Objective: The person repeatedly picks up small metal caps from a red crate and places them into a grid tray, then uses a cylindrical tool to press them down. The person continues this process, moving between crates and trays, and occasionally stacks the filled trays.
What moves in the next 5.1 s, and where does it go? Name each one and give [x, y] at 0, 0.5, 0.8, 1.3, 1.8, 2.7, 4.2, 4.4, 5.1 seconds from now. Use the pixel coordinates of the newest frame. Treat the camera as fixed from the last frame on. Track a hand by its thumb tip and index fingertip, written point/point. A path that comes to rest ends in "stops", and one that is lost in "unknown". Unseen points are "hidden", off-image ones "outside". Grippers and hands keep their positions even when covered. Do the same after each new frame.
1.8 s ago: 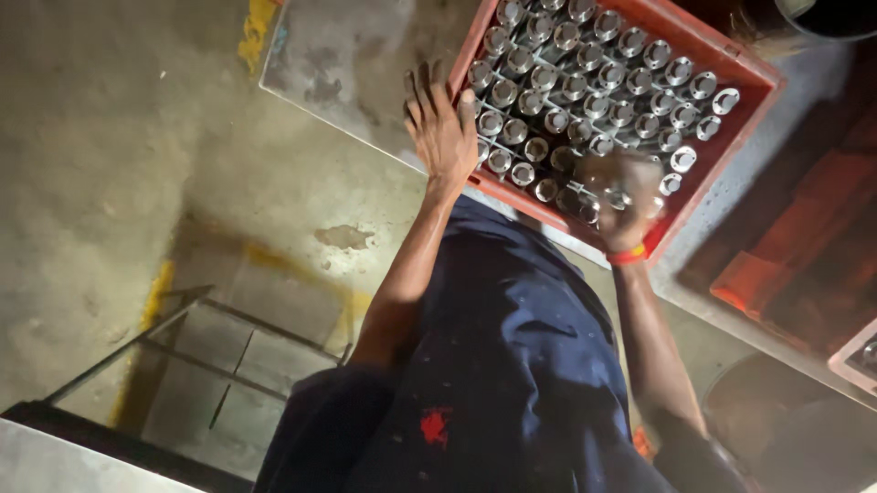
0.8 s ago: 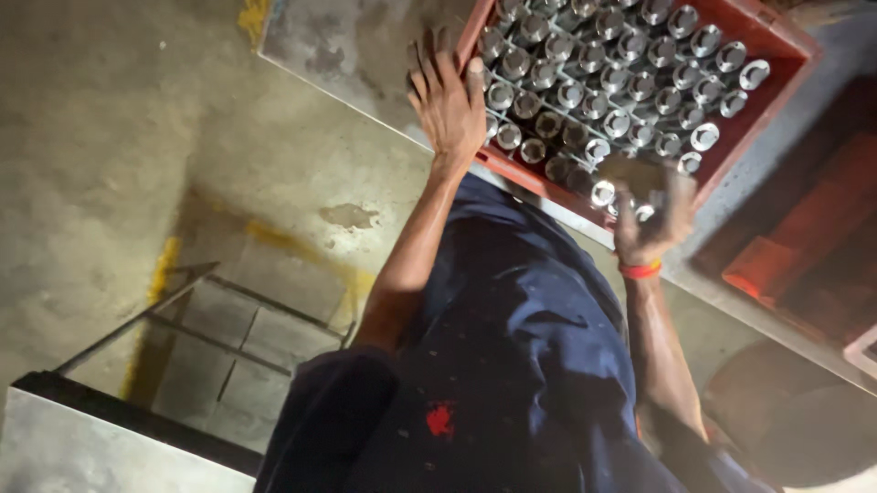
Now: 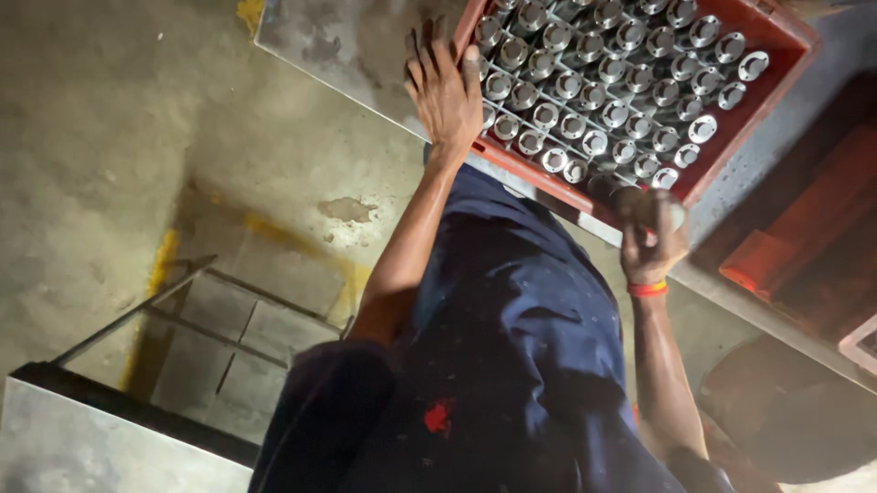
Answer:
cream cylindrical pressing tool: [647, 208] [642, 148] [639, 141] [547, 185] [624, 143] [673, 88] [703, 11] outside outside
left hand: [474, 50]/[442, 23] [481, 53]/[449, 26] [497, 42]/[463, 9] [531, 13]/[499, 5] [528, 7]/[499, 10] outside outside outside outside
right hand: [638, 210]/[665, 193] [599, 157]/[639, 136] [604, 143]/[649, 121] [546, 189]/[571, 167] [584, 153]/[626, 129] [631, 94]/[679, 69] [689, 29]/outside outside outside

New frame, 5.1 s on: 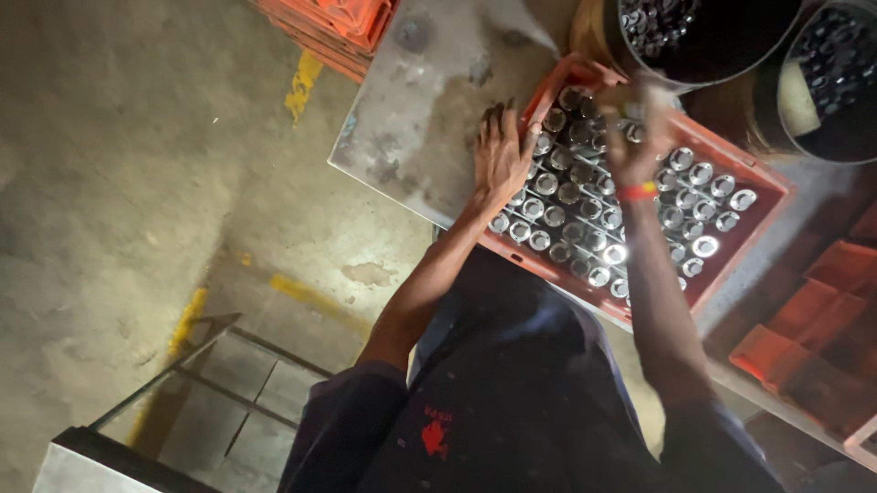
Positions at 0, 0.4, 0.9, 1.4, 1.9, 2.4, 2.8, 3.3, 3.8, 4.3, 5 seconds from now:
cream cylindrical pressing tool: [630, 101] [609, 132] [635, 137] [631, 98] [644, 154] [595, 178] [600, 204] [583, 230] [596, 237] [589, 212] [581, 174]
left hand: [537, 121]/[512, 96] [543, 124]/[520, 98] [547, 123]/[524, 96] [548, 118]/[525, 94] [548, 117]/[528, 101] [551, 117]/[534, 119] [551, 112]/[534, 119] [554, 117]/[539, 108] [539, 131]/[556, 90] [533, 145]/[537, 122] [517, 171]/[505, 150]
right hand: [620, 91]/[665, 57] [603, 138]/[632, 102] [634, 130]/[680, 98] [619, 86]/[650, 51] [619, 157]/[673, 138] [581, 188]/[607, 162] [578, 211]/[615, 192] [573, 233]/[617, 219] [579, 247]/[616, 227] [587, 220]/[613, 198] [559, 182]/[597, 154]

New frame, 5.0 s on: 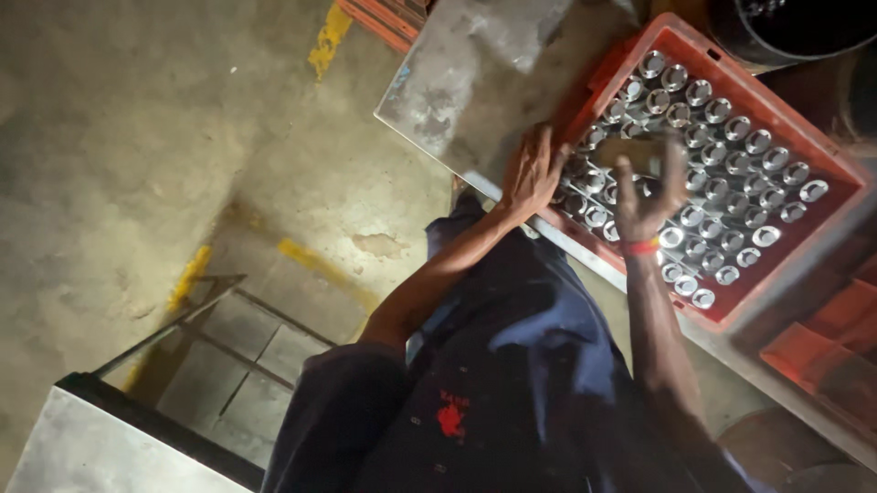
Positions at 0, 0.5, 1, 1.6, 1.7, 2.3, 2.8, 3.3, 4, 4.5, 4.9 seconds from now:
cream cylindrical pressing tool: [640, 155] [579, 202] [683, 132] [675, 105] [667, 102] [707, 75] [694, 55] [710, 69] [671, 181] [648, 246] [687, 258]
left hand: [565, 147]/[554, 124] [562, 141]/[550, 123] [571, 140]/[554, 122] [570, 148]/[562, 124] [571, 146]/[561, 122] [569, 146]/[558, 123] [570, 148]/[558, 123] [567, 146]/[556, 122] [556, 146]/[547, 124] [546, 151]/[535, 129] [539, 147]/[527, 126]
right hand: [614, 162]/[661, 134] [579, 206]/[604, 178] [643, 132]/[695, 99] [655, 103]/[717, 63] [661, 92]/[719, 52] [693, 68]/[741, 31] [688, 32]/outside [728, 32]/outside [664, 181]/[714, 153] [631, 253]/[669, 236] [671, 262]/[723, 254]

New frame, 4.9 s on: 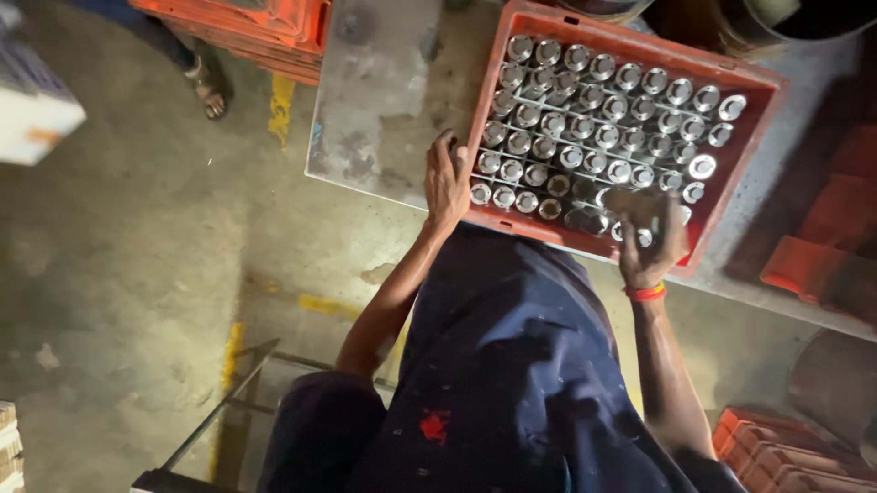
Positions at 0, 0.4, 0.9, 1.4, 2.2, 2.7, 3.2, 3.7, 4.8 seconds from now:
cream cylindrical pressing tool: [640, 204] [692, 143] [705, 82] [650, 211] [693, 218] [745, 148] [641, 107] outside outside
left hand: [465, 148]/[452, 132] [456, 144]/[442, 128] [442, 137]/[425, 120] [429, 138]/[413, 124] [432, 144]/[417, 130] [437, 142]/[423, 126] [451, 143]/[440, 129] [476, 150]/[463, 124] [446, 115]/[425, 92]
right hand: [628, 213]/[671, 190] [671, 149]/[739, 121] [682, 88]/[742, 44] [643, 220]/[668, 195] [685, 228]/[722, 204] [723, 159]/[748, 136] [613, 121]/[656, 84] outside [718, 170]/[775, 171]

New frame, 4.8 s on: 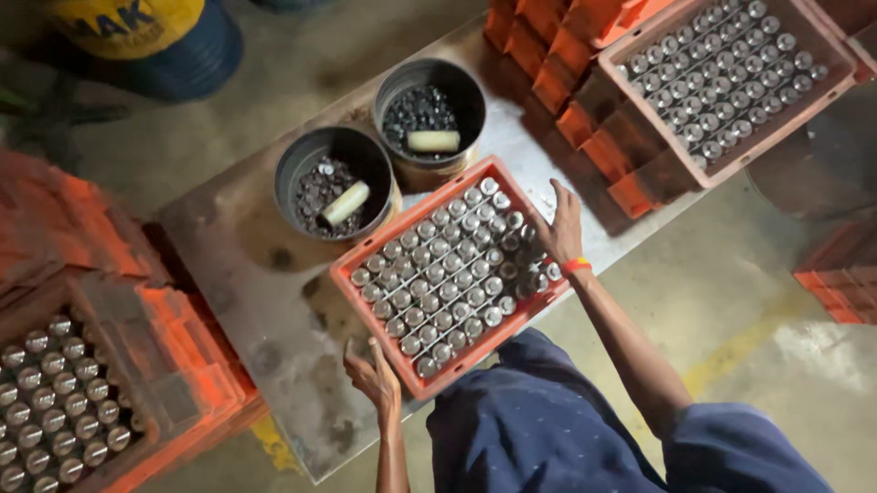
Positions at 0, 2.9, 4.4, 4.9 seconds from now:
left hand: [374, 339]/[351, 340] [422, 258]/[412, 270] unknown
right hand: [532, 208]/[554, 180] outside outside outside

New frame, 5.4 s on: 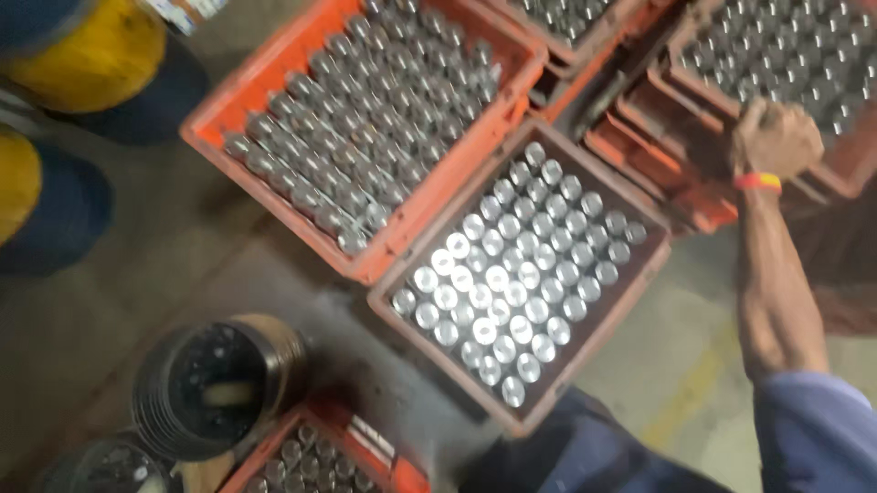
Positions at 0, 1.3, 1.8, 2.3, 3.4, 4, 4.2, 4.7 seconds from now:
brownish crate of metal parts: [518, 271] [518, 271] [518, 271] [518, 271] [516, 269] [531, 302] [539, 310] [576, 257]
stack of red crates of metal parts: [767, 82] [740, 75] [765, 54] outside [707, 64] stops
left hand: [326, 466]/[314, 465] [733, 123]/[722, 101] [782, 95]/[753, 96] outside [420, 355]/[410, 344] [413, 376]/[433, 353] [419, 381]/[438, 363] [464, 317]/[472, 308]
right hand: [762, 102]/[763, 104] [780, 204]/[771, 177] [823, 180]/[800, 146] outside/[864, 25] [564, 158]/[584, 158] [640, 243]/[656, 235] [661, 318]/[684, 309] [694, 260]/[687, 261]

